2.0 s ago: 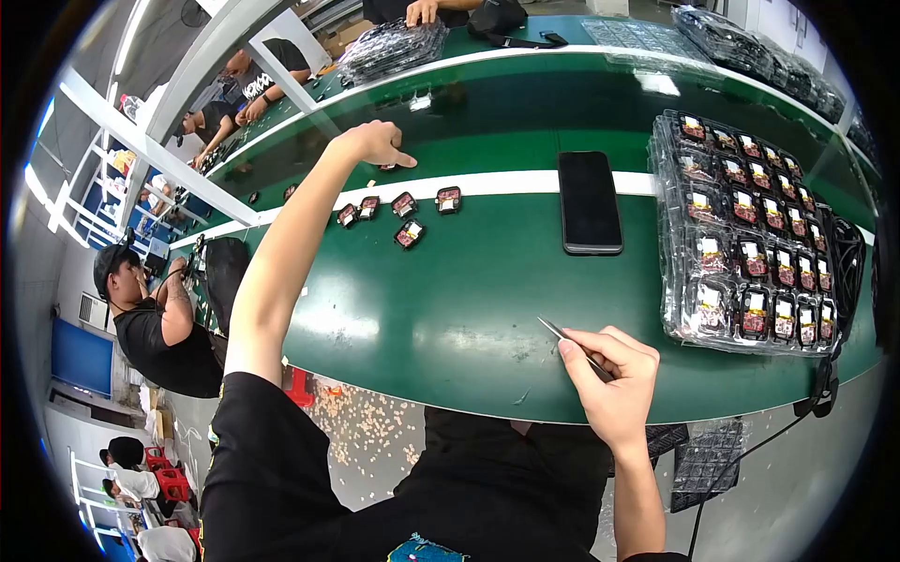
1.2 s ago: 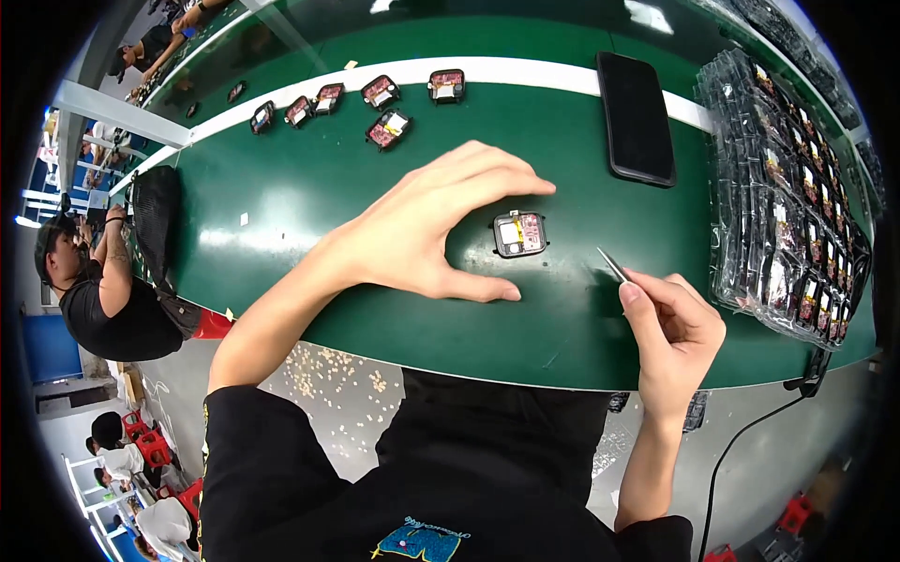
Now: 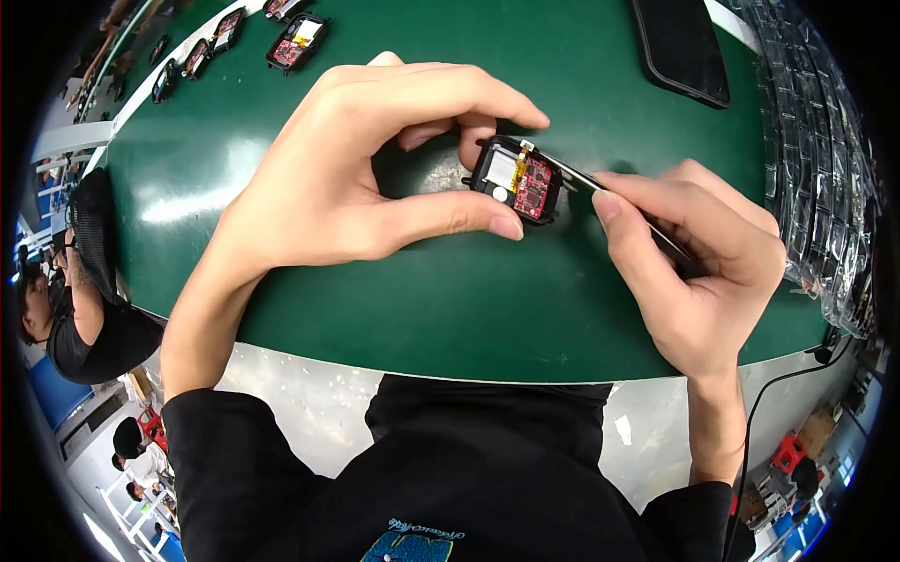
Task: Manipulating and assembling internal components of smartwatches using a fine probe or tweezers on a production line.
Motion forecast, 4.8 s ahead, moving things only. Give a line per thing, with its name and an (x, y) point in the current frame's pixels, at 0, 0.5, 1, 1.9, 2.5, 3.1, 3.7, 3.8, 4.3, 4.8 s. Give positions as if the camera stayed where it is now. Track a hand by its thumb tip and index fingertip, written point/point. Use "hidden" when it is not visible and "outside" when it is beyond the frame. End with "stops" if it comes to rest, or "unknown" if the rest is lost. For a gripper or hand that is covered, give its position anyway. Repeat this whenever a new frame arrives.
metal tweezers: (616, 205) (605, 203) (605, 215) (604, 216) (605, 222) (668, 257) (668, 245) (661, 242) (671, 249) (670, 240)
open black smartwatch case: (517, 180) (514, 181) (508, 193) (514, 195) (508, 199) (489, 196) hidden hidden hidden hidden
open black smartwatch case: outside outside outside outside outside outside outside outside outside (540, 113)
left hand: (493, 242)/(524, 131) (480, 241)/(514, 140) (465, 258)/(512, 152) (475, 253)/(523, 158) (473, 255)/(517, 165) (467, 245)/(510, 159) unknown
right hand: (613, 207)/(607, 180) (602, 205)/(595, 169) (606, 218)/(595, 192) (601, 218)/(595, 192) (603, 224)/(592, 199) (649, 245)/(659, 216) (654, 235)/(662, 207) (652, 231)/(656, 202) (660, 240)/(667, 217) (657, 229)/(663, 204)

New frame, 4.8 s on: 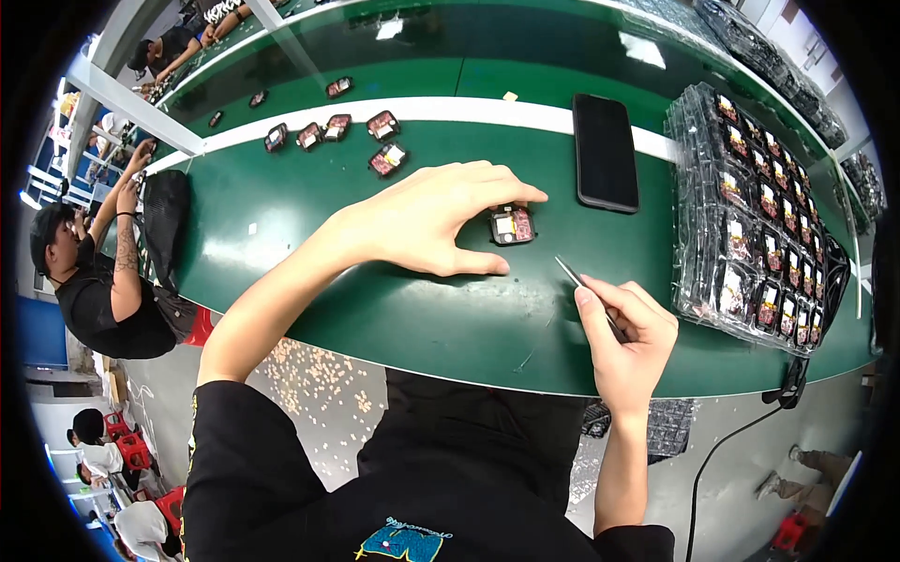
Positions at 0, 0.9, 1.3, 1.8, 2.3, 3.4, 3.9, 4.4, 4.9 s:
metal tweezers: (591, 298) (576, 299) (580, 298) (575, 296) (573, 302) (594, 296) stops
open black smartwatch case: (512, 226) (523, 276) (525, 275) (520, 277) (518, 283) (583, 193) (749, 185) stops
open black smartwatch case: (339, 87) (339, 87) (339, 87) (339, 87) (339, 87) (339, 87) (339, 87) (448, 68) (422, 147)
open black smartwatch case: (259, 98) (259, 98) (259, 98) (259, 98) (259, 98) (259, 98) (259, 98) (259, 98) (301, 101)
left hand: (496, 256)/(538, 202) (507, 313)/(531, 265) (503, 312)/(528, 260) (497, 314)/(527, 260) (495, 319)/(527, 264) (562, 227)/(585, 167) (724, 155)/(739, 127) (462, 88)/(460, 76) (384, 82)/(376, 64)
right hand: (582, 292)/(585, 276) (575, 300)/(574, 289) (580, 301)/(576, 280) (573, 299)/(571, 277) (569, 305)/(564, 288) (586, 289)/(590, 274) (592, 289)/(597, 275) (582, 290)/(587, 275) (585, 285)/(587, 270)

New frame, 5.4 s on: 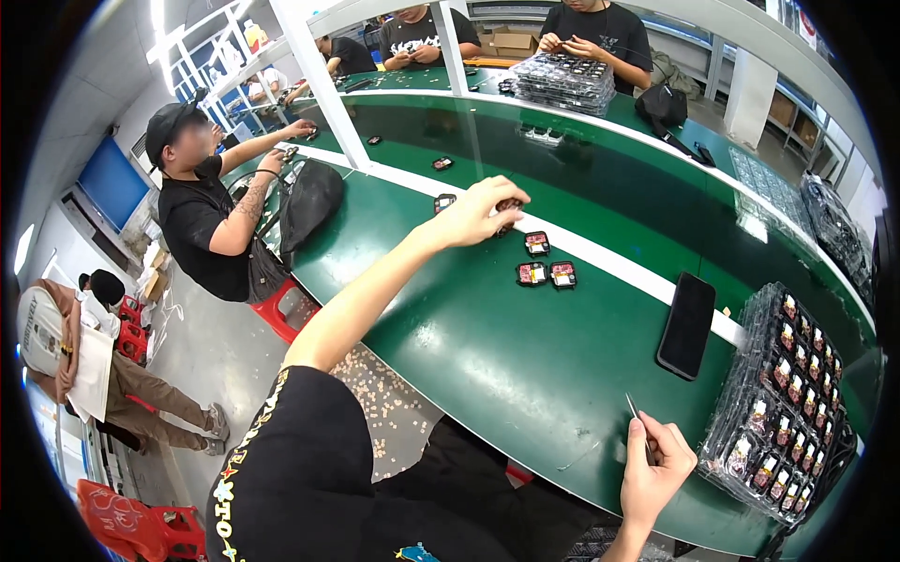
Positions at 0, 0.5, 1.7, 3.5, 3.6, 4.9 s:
metal tweezers: (641, 429) (639, 429) (641, 423) (606, 418) (605, 418) (592, 421)
open black smartwatch case: (506, 207) (478, 256) stops
open black smartwatch case: (442, 164) (442, 164) (577, 371) (571, 389) stops
left hand: (520, 217)/(524, 201) (457, 174)/(448, 150) (550, 394)/(586, 362) (537, 412)/(577, 377) (536, 412)/(577, 377) (537, 412)/(565, 375)
right hand: (637, 421)/(641, 416) (635, 423)/(641, 412) (640, 426)/(648, 415) (604, 421)/(605, 406) (604, 421)/(605, 407) (587, 417)/(590, 405)

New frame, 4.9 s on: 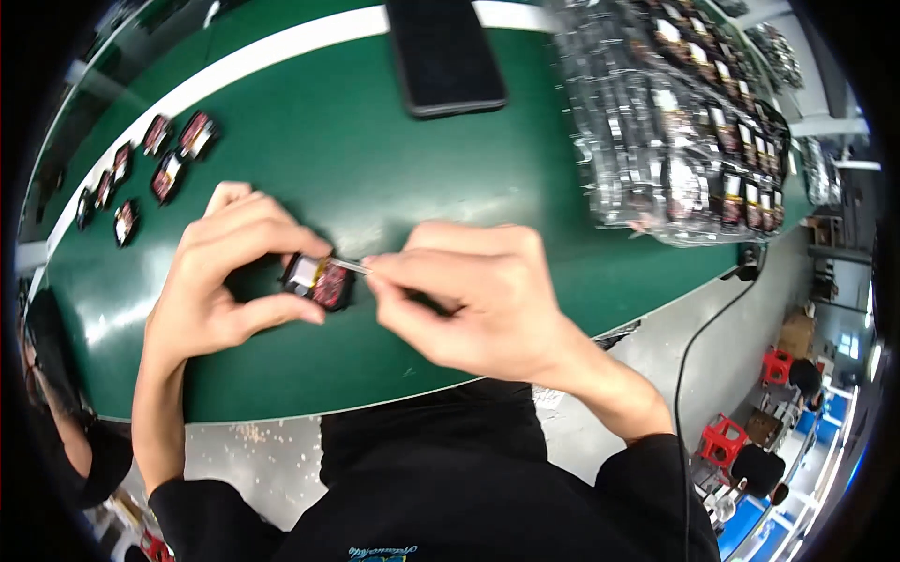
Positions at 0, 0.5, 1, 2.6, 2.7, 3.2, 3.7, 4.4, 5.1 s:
metal tweezers: (397, 285) (512, 283) (500, 281) (478, 252) (451, 257) (429, 256) (422, 254) (426, 257) (416, 261)
open black smartwatch case: (198, 135) (198, 135) (198, 135) (332, 254) (340, 273) (340, 268) (337, 267) (338, 264) (332, 274)
open black smartwatch case: (318, 280) (322, 260) (692, 101) hidden hidden hidden hidden hidden hidden
left hand: (320, 330)/(307, 253) (328, 288)/(319, 223) (659, 118)/(709, 76) (330, 293)/(338, 219) (341, 310)/(346, 236) (339, 316)/(343, 232) (338, 316)/(343, 226) (340, 320)/(344, 223) (326, 322)/(339, 233)
right hand: (385, 283)/(370, 269) (487, 278)/(484, 258) (483, 279)/(476, 257) (478, 259)/(473, 234) (458, 265)/(451, 247) (429, 255)/(421, 249) (427, 255)/(415, 243) (429, 258)/(411, 242) (423, 264)/(404, 247)

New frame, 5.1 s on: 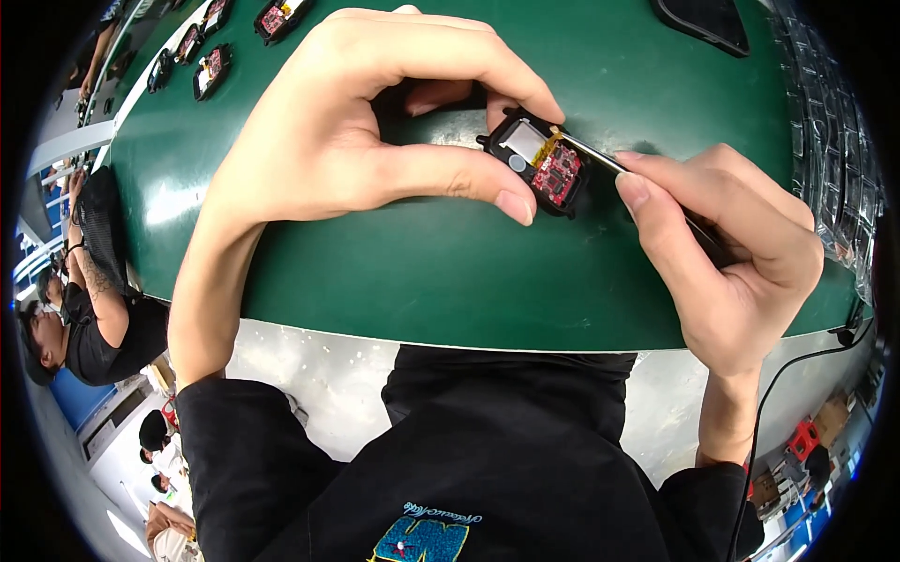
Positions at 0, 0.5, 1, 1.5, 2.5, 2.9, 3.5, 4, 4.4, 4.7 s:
metal tweezers: (636, 183) (638, 192) (634, 195) (692, 271) (699, 268) (675, 253) (702, 231) (661, 172) (645, 172) (638, 172)
open black smartwatch case: hidden hidden hidden outside outside outside (549, 111) (550, 141) (549, 143) (545, 146)
left hand: (489, 223)/(542, 114) (493, 232)/(545, 121) (488, 230)/(536, 134) (504, 203)/(548, 115) outside outside (515, 188)/(578, 44) (501, 182)/(564, 94) (509, 205)/(548, 96) (510, 210)/(542, 98)
right hand: (639, 189)/(629, 160) (633, 196)/(624, 168) (627, 199)/(619, 172) (673, 256)/(685, 230) (680, 256)/(693, 234) (662, 243)/(673, 217) (691, 236)/(698, 208) (656, 178)/(653, 157) (648, 180)/(638, 156) (638, 175)/(629, 154)

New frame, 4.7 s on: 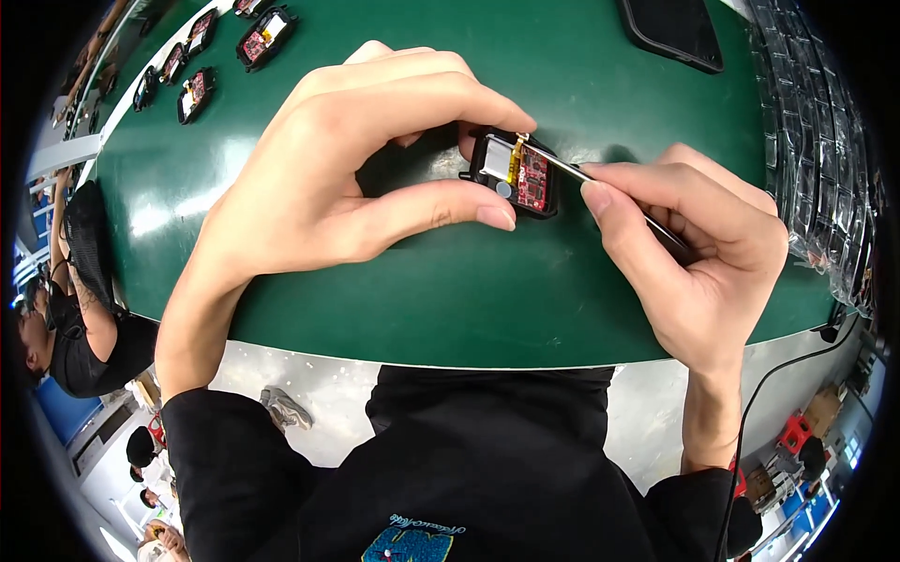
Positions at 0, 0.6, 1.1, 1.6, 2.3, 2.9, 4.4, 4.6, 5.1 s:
metal tweezers: (605, 192) (609, 192) (601, 188) (603, 197) (600, 204) (644, 200) (647, 160) (652, 170) (591, 209)
open black smartwatch case: (513, 171) (514, 166) (506, 173) (500, 182) (497, 182) (503, 173) (528, 14) stops
open black smartwatch case: hidden hidden hidden hidden hidden hidden (442, 154) (457, 159) (485, 187)
left hand: (480, 234)/(510, 124) (479, 227)/(507, 121) (470, 240)/(509, 127) (458, 231)/(507, 134) (474, 231)/(507, 149) (465, 225)/(517, 138) (438, 210)/(502, 88) (435, 199)/(448, 89) (457, 243)/(487, 143)
right hand: (605, 195)/(595, 176) (608, 196)/(602, 161) (601, 196)/(592, 167) (599, 202)/(589, 174) (594, 207)/(583, 181) (625, 198)/(624, 170) (642, 171)/(644, 143) (647, 179)/(648, 151) (583, 209)/(582, 190)

